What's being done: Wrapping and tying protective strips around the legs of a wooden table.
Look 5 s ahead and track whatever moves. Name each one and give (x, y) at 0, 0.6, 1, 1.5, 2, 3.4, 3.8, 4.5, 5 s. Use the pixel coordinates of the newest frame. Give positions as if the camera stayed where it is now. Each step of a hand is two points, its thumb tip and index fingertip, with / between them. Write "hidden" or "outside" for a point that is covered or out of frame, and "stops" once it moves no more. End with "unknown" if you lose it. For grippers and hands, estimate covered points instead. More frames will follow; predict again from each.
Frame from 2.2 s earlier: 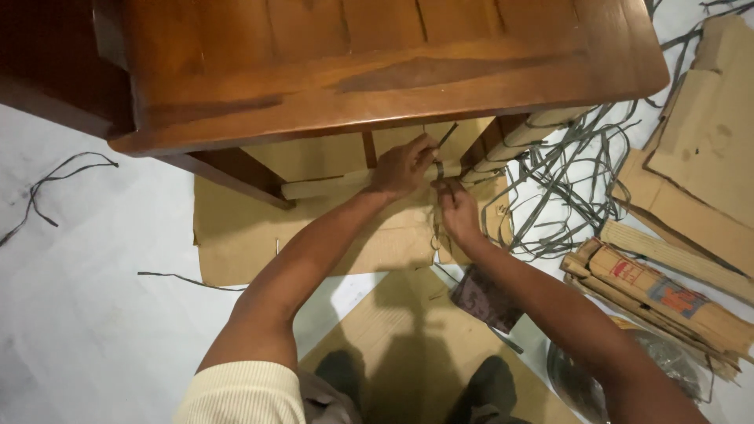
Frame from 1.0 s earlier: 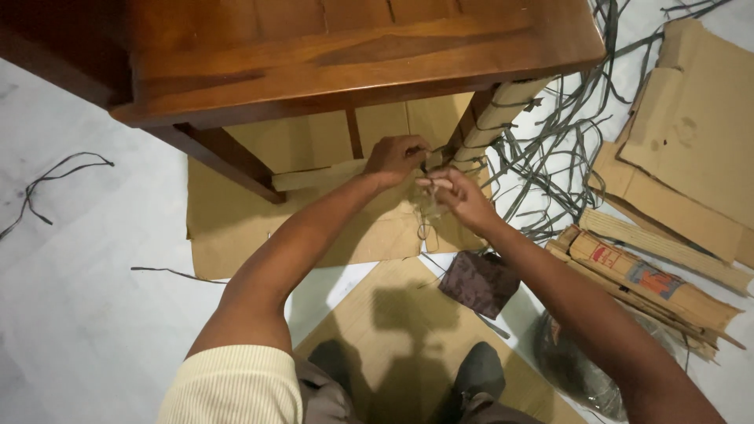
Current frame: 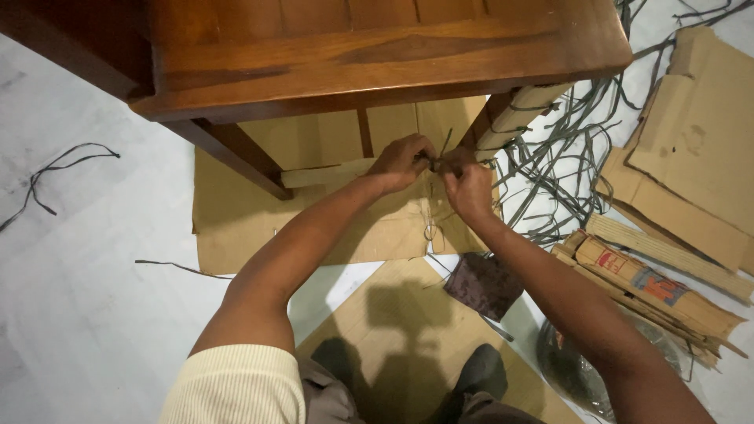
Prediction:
left hand: (427, 164)/(431, 159) (426, 162)/(429, 152) (425, 170)/(428, 162) (425, 152)/(426, 147) (419, 143)/(421, 142) (422, 161)/(425, 154) stops
right hand: (442, 168)/(451, 178) (435, 170)/(432, 170) (444, 171)/(434, 166) (446, 165)/(442, 163) (448, 183)/(444, 180) (434, 171)/(432, 161) (435, 164)/(439, 166) (429, 168)/(432, 162) (434, 171)/(430, 165)

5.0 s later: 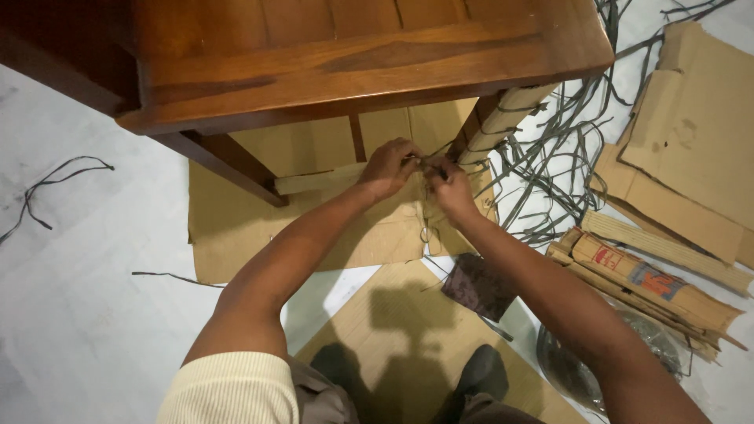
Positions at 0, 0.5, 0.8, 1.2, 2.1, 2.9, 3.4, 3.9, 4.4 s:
dark green tying strip: hidden hidden hidden hidden hidden hidden (504, 226) (490, 209) (445, 211)
left hand: (416, 164)/(419, 158) (418, 168)/(420, 162) (417, 167)/(418, 164) (412, 162)/(415, 157) (422, 164)/(414, 151) (451, 180)/(451, 161) (458, 221)/(463, 218) (474, 208)/(478, 201) (445, 201)/(444, 196)
right hand: (428, 173)/(424, 166) (428, 172)/(427, 166) (429, 170)/(427, 166) (430, 181)/(429, 176) (435, 189)/(433, 190) (487, 209)/(484, 205) (529, 202)/(530, 201) (503, 203)/(499, 193) (452, 223)/(451, 215)

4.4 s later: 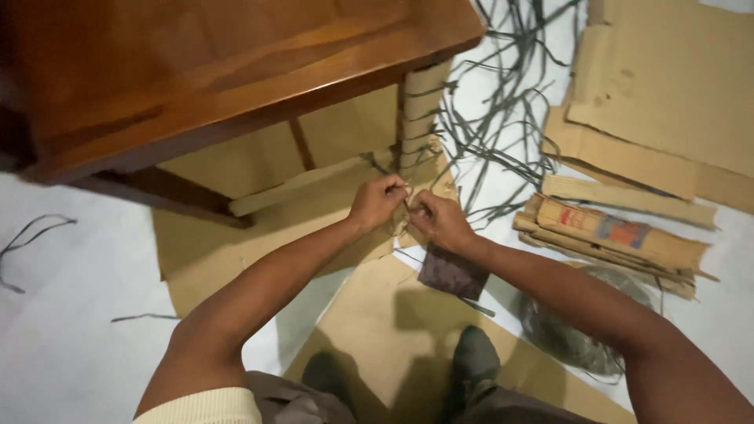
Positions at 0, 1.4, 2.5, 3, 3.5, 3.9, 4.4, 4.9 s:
dark green tying strip: (408, 206) (376, 194) (376, 208) (376, 211) (375, 212) (377, 211) (360, 192) (351, 183)
left hand: (406, 196)/(404, 191) (364, 238)/(365, 240) (347, 189)/(343, 174) (355, 167)/(353, 168) (363, 170)/(358, 162) (366, 168)/(364, 178) (345, 162)/(319, 128) (337, 162)/(338, 156)
right hand: (415, 216)/(413, 209) (372, 188)/(370, 195) (368, 191)/(365, 186) (364, 189)/(367, 188) (365, 191)/(362, 199) (364, 192)/(360, 198) stops

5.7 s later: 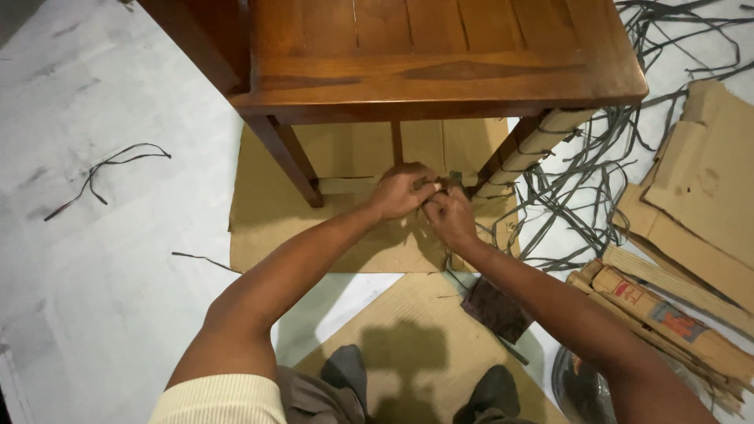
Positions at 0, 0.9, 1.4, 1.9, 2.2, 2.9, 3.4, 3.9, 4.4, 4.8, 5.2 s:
dark green tying strip: (426, 188) (427, 186) (424, 191) (420, 182) stops
left hand: (431, 189)/(432, 184) (418, 188)/(418, 184) (415, 190)/(418, 190) (414, 183)/(418, 182) (413, 181)/(420, 178) (405, 183)/(404, 179) (399, 173)/(401, 170) (394, 171)/(404, 157) (396, 174)/(399, 171) (408, 174)/(412, 173) (407, 182)/(417, 177)
right hand: (428, 204)/(427, 202) (433, 193)/(435, 204) (428, 197)/(441, 212) (424, 190)/(431, 194) (422, 190)/(423, 187) (425, 192)/(424, 191) (426, 195)/(432, 213) (427, 208)/(427, 209) (429, 195)/(429, 202) (421, 189)/(417, 180) (424, 185)/(422, 177)

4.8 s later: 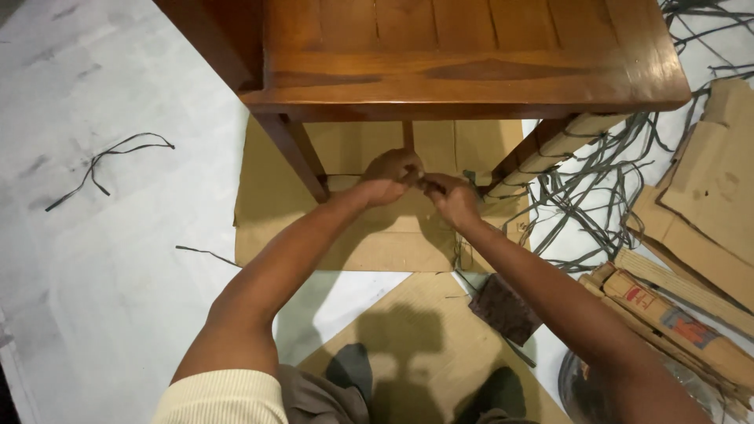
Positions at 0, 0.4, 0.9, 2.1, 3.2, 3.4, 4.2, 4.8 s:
dark green tying strip: (421, 179) (425, 178) (427, 175) (424, 175) (426, 180) (426, 183) (426, 194) (425, 186)
left hand: (416, 172)/(420, 172) (415, 181)/(425, 175) (415, 179)/(419, 178) (415, 180)/(417, 177) (416, 176)/(412, 176) (415, 174)/(412, 176) (418, 184)/(415, 170) (443, 203)/(444, 182)
right hand: (429, 188)/(424, 178) (432, 184)/(429, 175) (425, 181)/(428, 176) (426, 183)/(424, 179) (427, 198)/(434, 199) (438, 200)/(441, 216) (437, 221)/(432, 215) (472, 233)/(467, 229)

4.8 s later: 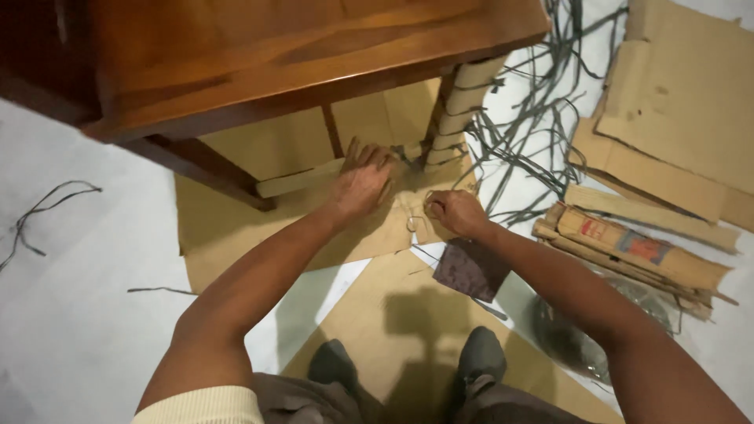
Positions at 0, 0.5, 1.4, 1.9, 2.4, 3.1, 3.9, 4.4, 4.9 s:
dark green tying strip: hidden (466, 207) (457, 198) (415, 202) (402, 208) (392, 209) (370, 200) (367, 189) (365, 204)
left hand: (394, 183)/(390, 162) (408, 213)/(412, 204) (399, 215)/(403, 205) (414, 198)/(410, 174) (396, 195)/(402, 194) (380, 224)/(388, 221) (364, 198)/(371, 202) (338, 170)/(343, 171) (333, 178)/(333, 150)
right hand: (434, 206)/(429, 203) (479, 201)/(476, 189) (462, 201)/(459, 184) (418, 228)/(407, 208) (409, 228)/(397, 214) (401, 179)/(397, 174) (379, 191)/(376, 184) (386, 194)/(385, 198) (387, 213)/(385, 214)

